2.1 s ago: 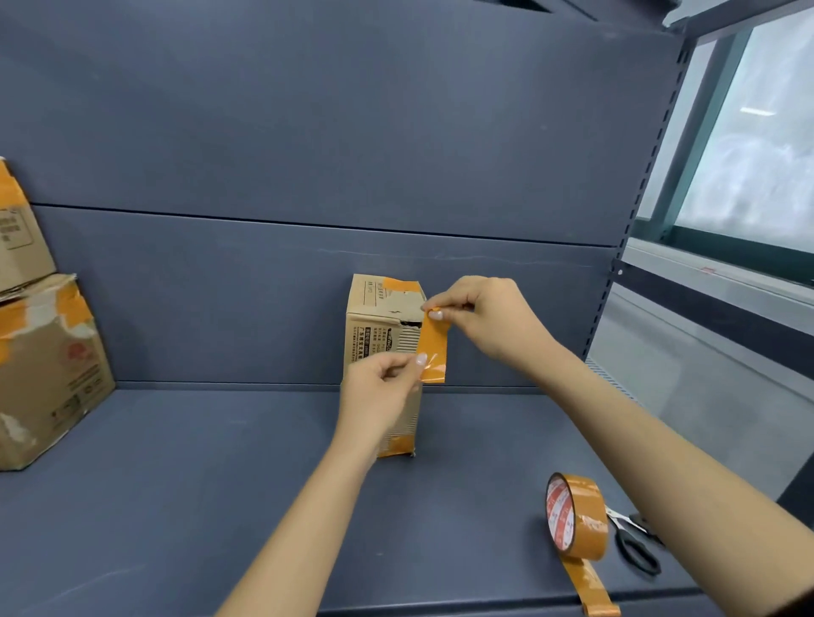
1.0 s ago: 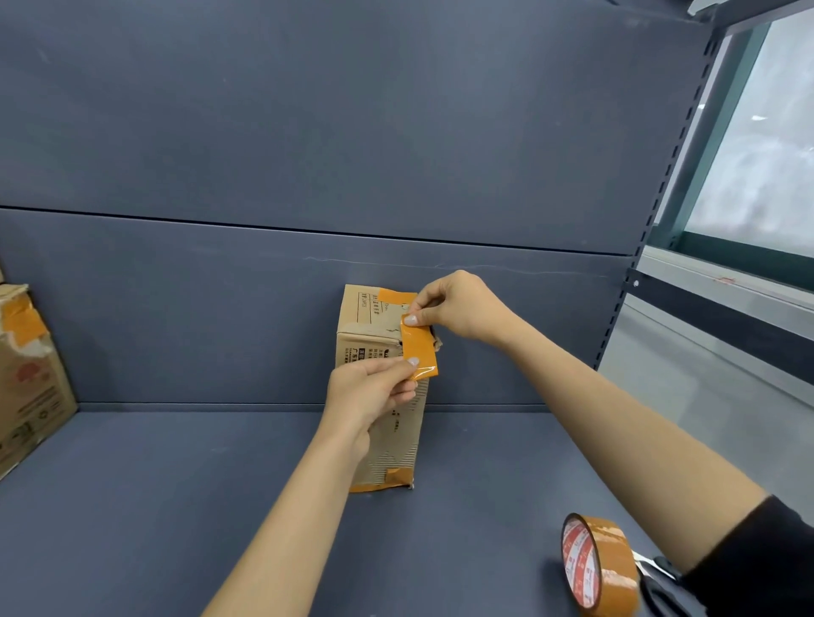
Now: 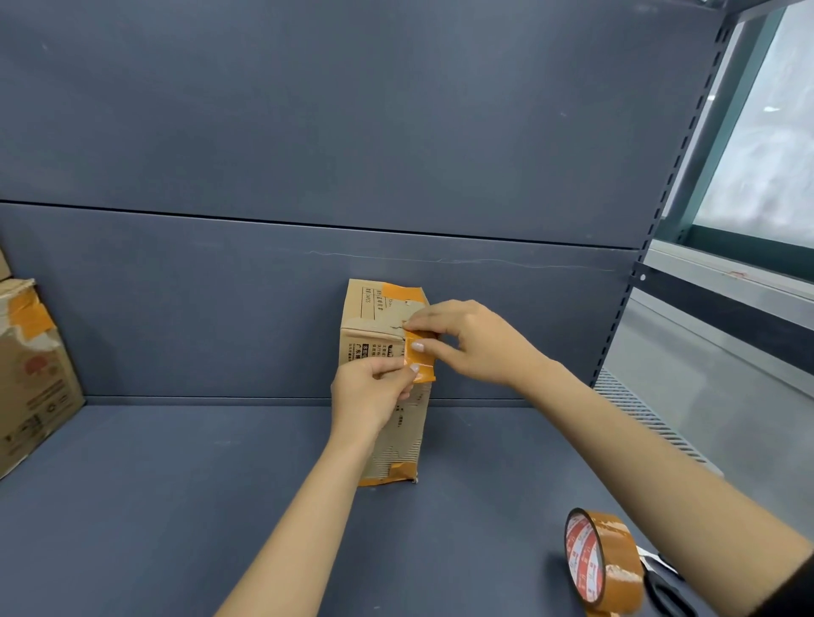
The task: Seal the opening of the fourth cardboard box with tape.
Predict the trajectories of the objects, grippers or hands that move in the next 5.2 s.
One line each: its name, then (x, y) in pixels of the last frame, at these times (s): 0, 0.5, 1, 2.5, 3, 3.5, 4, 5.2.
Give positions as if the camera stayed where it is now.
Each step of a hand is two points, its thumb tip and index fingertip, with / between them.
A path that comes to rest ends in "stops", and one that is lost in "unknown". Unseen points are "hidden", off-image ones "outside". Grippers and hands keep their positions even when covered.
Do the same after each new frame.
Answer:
left hand: (413, 363)/(409, 358) (415, 364)/(406, 363) (403, 342)/(401, 338) (412, 338)/(414, 325) (410, 339)/(412, 325) (415, 359)/(417, 313) (407, 345)/(416, 322) (412, 357)/(417, 316)
right hand: (415, 343)/(406, 326) (412, 358)/(407, 317) (411, 366)/(406, 314) (422, 347)/(416, 326) (422, 351)/(419, 328) (411, 378)/(413, 320) (413, 353)/(412, 322) (412, 364)/(414, 324)

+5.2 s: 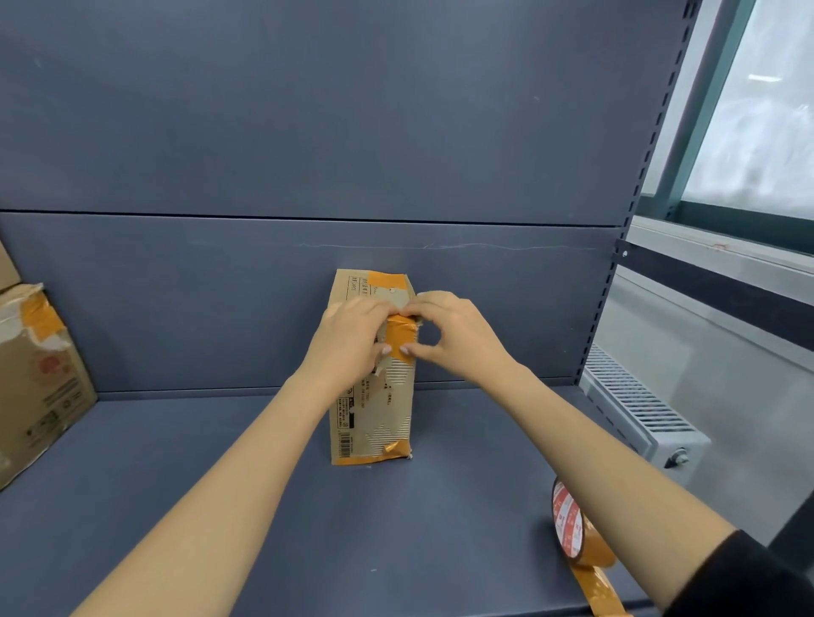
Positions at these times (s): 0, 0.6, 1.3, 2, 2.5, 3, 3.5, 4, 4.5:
roll of orange tape: (579, 527) (579, 527) (579, 527) (594, 524) (585, 516) (582, 509) (591, 512) (598, 506) (573, 504)
left hand: (398, 338)/(402, 300) (396, 322)/(398, 317) (429, 320)/(421, 287) (604, 549)/(585, 533) (595, 556)/(592, 562) (589, 533)/(582, 546) (608, 551)/(602, 545) (589, 507)/(592, 511) (579, 548)/(564, 535)
right hand: (399, 345)/(400, 308) (402, 328)/(401, 318) (529, 409)/(519, 377) (631, 600)/outside (614, 602)/outside outside outside outside outside

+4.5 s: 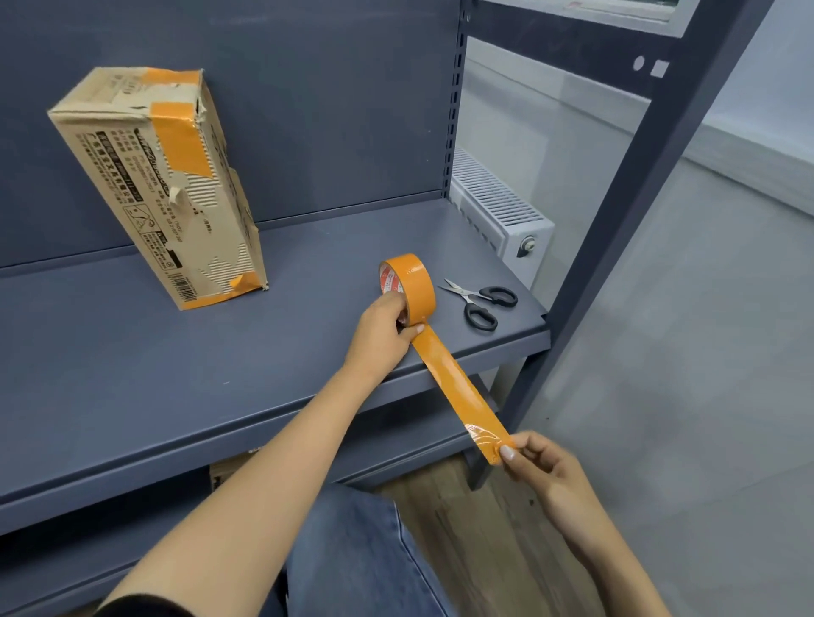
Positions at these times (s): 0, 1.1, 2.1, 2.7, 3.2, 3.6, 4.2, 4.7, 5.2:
black-handled scissors: (478, 300) (478, 300) (477, 307) (518, 379) (496, 387) (499, 392) (505, 325) (459, 314) (323, 324)
orange tape strip: hidden hidden hidden hidden hidden hidden (460, 456) (387, 379) (345, 348)
left hand: (421, 326)/(409, 319) (481, 452)/(476, 450) (490, 448)/(481, 451) (491, 451)/(481, 452) (489, 453)/(480, 452) (482, 459)/(473, 459) (469, 474)/(463, 472) (402, 413)/(391, 409) (352, 389)/(341, 384)
right hand: (498, 449)/(491, 460) (500, 454)/(481, 452) (478, 314)/(505, 311) (519, 397)/(529, 391) (500, 393)/(519, 404) (504, 398)/(517, 405) (509, 336)/(517, 339) (477, 323)/(489, 314) (354, 260)/(370, 260)

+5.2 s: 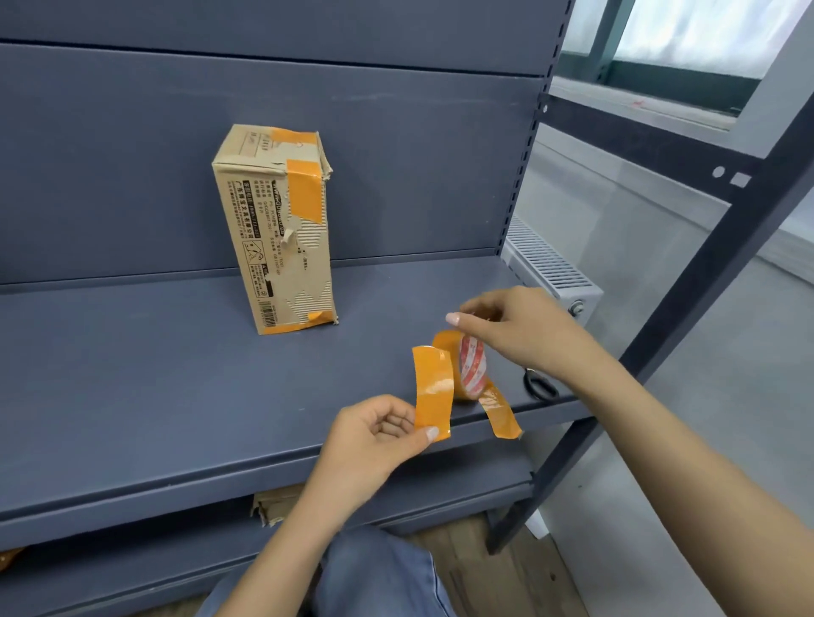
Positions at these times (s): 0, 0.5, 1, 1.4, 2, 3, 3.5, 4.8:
orange tape strip: (434, 392) (417, 379) (398, 367) (397, 289) (362, 291) (362, 292) (351, 302) (342, 310)
left hand: (438, 432)/(428, 426) (421, 419)/(410, 415) (399, 403)/(391, 397) (361, 367)/(363, 378) (373, 307)/(341, 308) (334, 316)/(329, 303) (352, 324)/(325, 323) (287, 319)/(304, 299)
right hand: (449, 312)/(455, 312) (410, 311)/(403, 325) (401, 327)/(401, 329) (409, 270)/(405, 270) (381, 281)/(378, 280) (390, 275)/(384, 270) (378, 286)/(372, 282) (393, 282)/(383, 280)

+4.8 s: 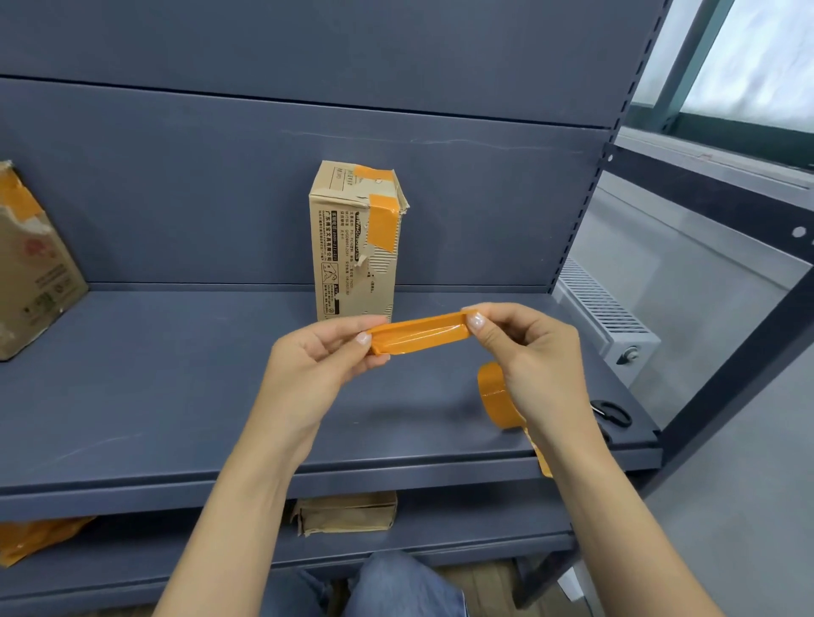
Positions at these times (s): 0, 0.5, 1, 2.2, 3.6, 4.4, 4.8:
orange tape strip: (418, 333) (399, 330) (379, 283) (353, 200) (357, 201) (355, 201) (351, 194)
left hand: (367, 337)/(386, 320) (365, 324)/(359, 309) (337, 271)/(337, 253) (325, 189)/(320, 180) (347, 197)/(331, 182) (317, 203)/(317, 191) (348, 221)/(350, 211)
right hand: (467, 312)/(461, 310) (439, 323)/(439, 317) (416, 286)/(415, 275) (385, 201)/(392, 196) (360, 201)/(386, 217) (377, 207)/(387, 224) (372, 212)/(371, 200)

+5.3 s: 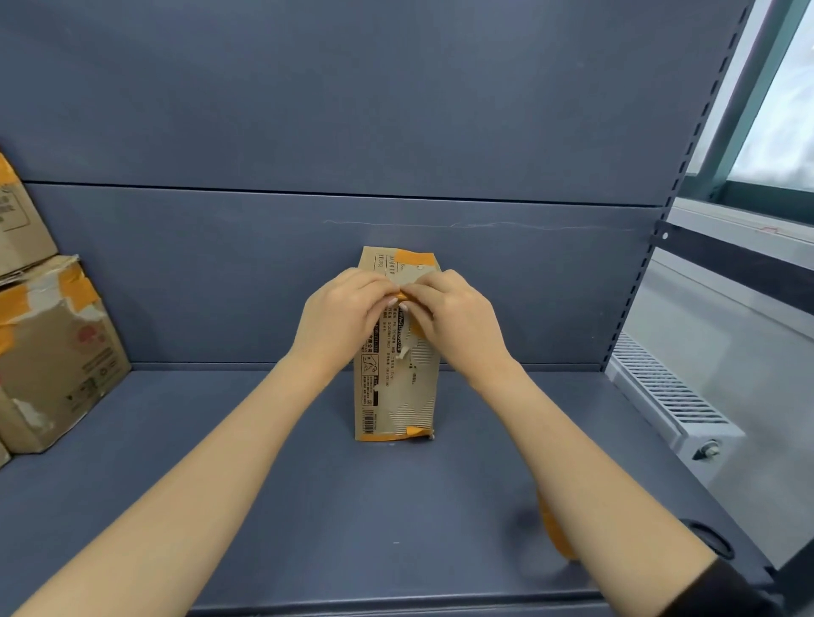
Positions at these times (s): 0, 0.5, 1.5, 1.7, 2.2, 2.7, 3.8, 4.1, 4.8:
narrow printed cardboard box: (398, 345) (398, 345) (398, 345) (398, 345) (398, 345) (398, 345) (398, 345) (398, 345) (363, 345)
short orange tape strip: (416, 324) (416, 324) (416, 324) (416, 324) (416, 324) (416, 324) (416, 324) (416, 324) (339, 308)
orange tape strip: (399, 296) (397, 299) (397, 297) (398, 298) (397, 298) (407, 305) (407, 305) (407, 305) (311, 297)
left hand: (392, 296)/(393, 292) (377, 295)/(378, 286) (362, 293)/(367, 285) (367, 296)/(369, 285) (364, 295)/(369, 282) (414, 307)/(421, 265) (414, 312)/(422, 284) (415, 311)/(420, 284) (322, 306)/(318, 276)
right hand: (404, 302)/(406, 292) (416, 301)/(415, 286) (427, 299)/(432, 298) (429, 302)/(430, 294) (433, 301)/(436, 293) (431, 381)/(457, 353) (404, 430)/(423, 407) (409, 411)/(427, 409) (410, 421)/(421, 404)

